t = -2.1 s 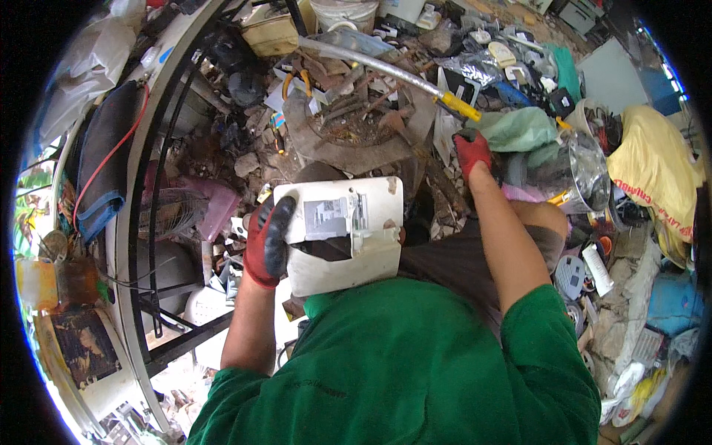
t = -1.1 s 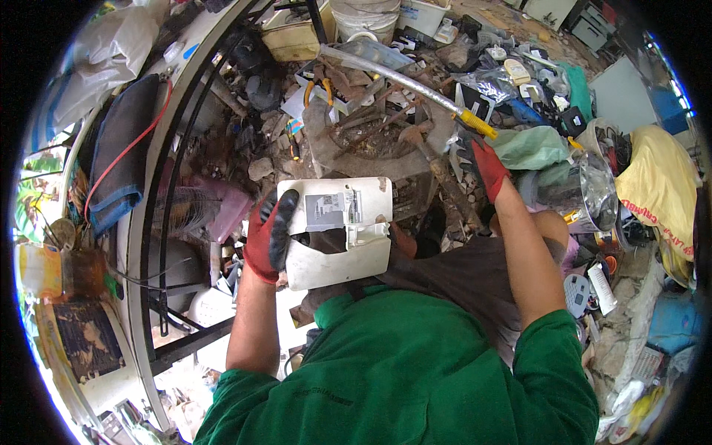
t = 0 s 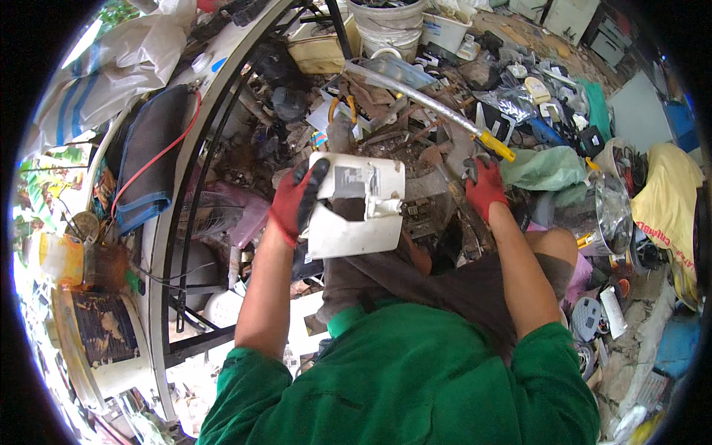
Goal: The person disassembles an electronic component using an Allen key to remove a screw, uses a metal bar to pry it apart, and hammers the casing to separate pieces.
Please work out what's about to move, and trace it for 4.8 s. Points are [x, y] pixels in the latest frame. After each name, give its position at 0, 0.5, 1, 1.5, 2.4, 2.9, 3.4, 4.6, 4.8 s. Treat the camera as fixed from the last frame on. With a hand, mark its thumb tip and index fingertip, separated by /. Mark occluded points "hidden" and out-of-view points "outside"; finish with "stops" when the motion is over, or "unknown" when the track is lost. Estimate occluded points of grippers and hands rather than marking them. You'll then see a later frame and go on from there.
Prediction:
large white plastic casing: [356, 211] [386, 170] [429, 191] [425, 189] [422, 185] [435, 185] [438, 183] [439, 178] [429, 184]
rusty claw hammer: [454, 189] [470, 190] [455, 187] [459, 185] [450, 183] [469, 180] [510, 158] [476, 156] [466, 188]
left hand: [324, 165]/[331, 168] [358, 126]/[362, 132] [417, 166]/[394, 139] [401, 202]/[383, 206] [408, 190]/[382, 167] [412, 183]/[388, 164] [408, 178]/[385, 163] [407, 169]/[388, 152] [414, 149]/[390, 126]
right hand: [465, 182]/[479, 155] [458, 213]/[472, 191] [451, 221]/[459, 207] [451, 211]/[459, 197] [443, 199]/[455, 191] [459, 212]/[471, 194] [481, 201]/[487, 185] [490, 190]/[493, 181] [473, 207]/[480, 206]

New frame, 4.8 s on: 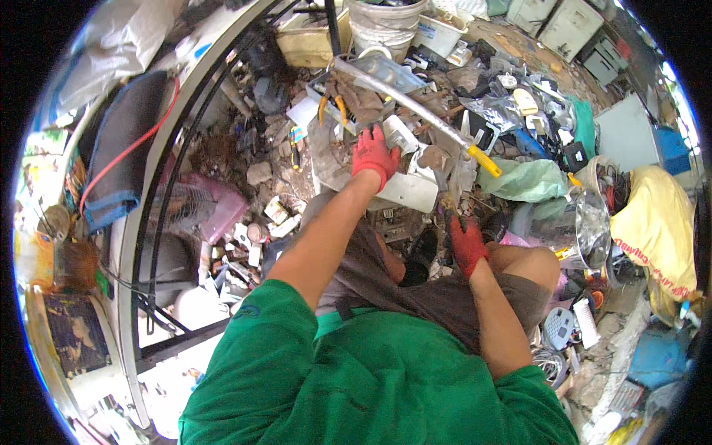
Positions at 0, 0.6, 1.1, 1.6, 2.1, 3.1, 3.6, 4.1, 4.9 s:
large white plastic casing: [407, 187] [407, 187] [404, 198] [411, 221] [421, 255] stops
rusty claw hammer: [446, 196] [456, 192] [410, 194] [450, 188] [464, 188] [444, 204] [449, 203] [456, 210] [457, 212]
small white plastic piece with label: [400, 135] [397, 135] [364, 137] [414, 200] [411, 204] [409, 183] [415, 181] [413, 193] [409, 209]
left hand: [396, 152]/[374, 127] [396, 150]/[392, 132] [356, 148]/[356, 137] [367, 218]/[380, 209] [382, 218]/[386, 196] [399, 184]/[378, 187] [406, 186]/[397, 164] [402, 214]/[403, 184] [403, 207]/[404, 209]
right hand: [453, 217]/[459, 215] [451, 210]/[463, 210] [410, 212]/[424, 211] [451, 214]/[434, 215] [452, 224]/[438, 217] [436, 241]/[450, 224] [443, 239]/[454, 225] [445, 241]/[462, 223] [449, 242]/[459, 228]

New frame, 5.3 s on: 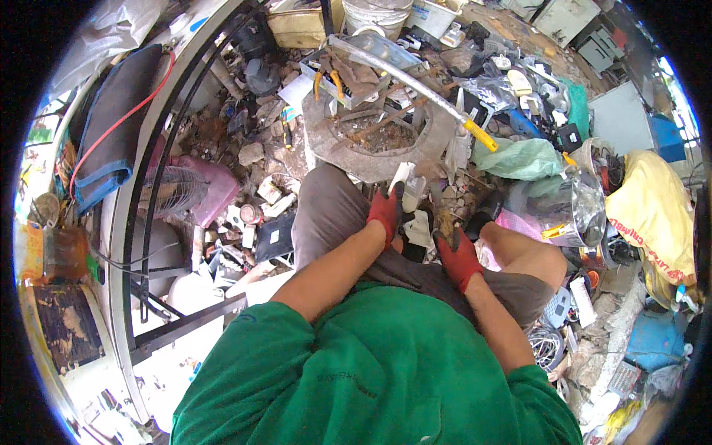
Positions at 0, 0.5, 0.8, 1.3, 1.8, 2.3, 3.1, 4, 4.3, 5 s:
rusty claw hammer: [441, 211] [442, 211] [453, 210] [445, 216] [446, 214] [455, 215] [469, 183] [518, 192] [448, 184] [493, 192]
small white plastic piece with label: [403, 181] [408, 183] [413, 186] [415, 187] [415, 184] [421, 187] [419, 188] [409, 181] [416, 184] [409, 183]
right hand: [443, 240]/[456, 229] [445, 246]/[456, 234] [441, 245]/[456, 229] [442, 236]/[456, 225] [439, 228]/[453, 213] [449, 229]/[460, 219] [464, 222]/[475, 207] [478, 231]/[478, 211] [449, 221]/[461, 209] [462, 232]/[479, 209]

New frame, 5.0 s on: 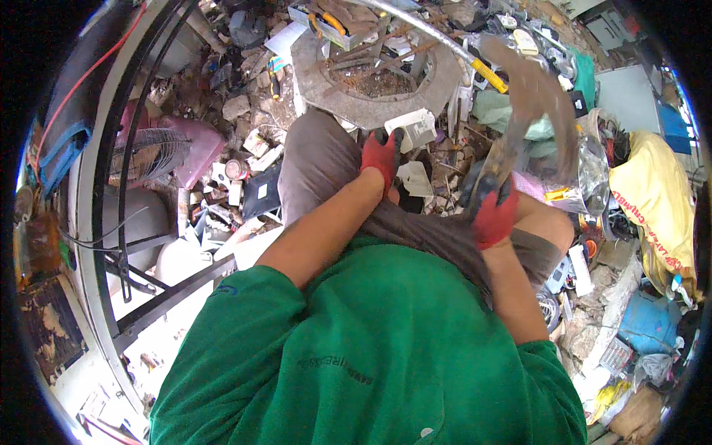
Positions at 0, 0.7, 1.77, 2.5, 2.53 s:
rusty claw hammer: [507, 145] [471, 137] [444, 124] [497, 129] [497, 129]
small white plastic piece with label: [411, 130] [410, 126] [426, 145] [455, 153] [455, 153]
left hand: [402, 131]/[399, 133] [405, 133]/[401, 131] [378, 177]/[399, 164] [407, 143]/[410, 103] [405, 140]/[412, 104]
right hand: [471, 185]/[490, 163] [466, 179]/[472, 168] [446, 156]/[465, 134] [484, 178]/[479, 148] [484, 179]/[480, 148]

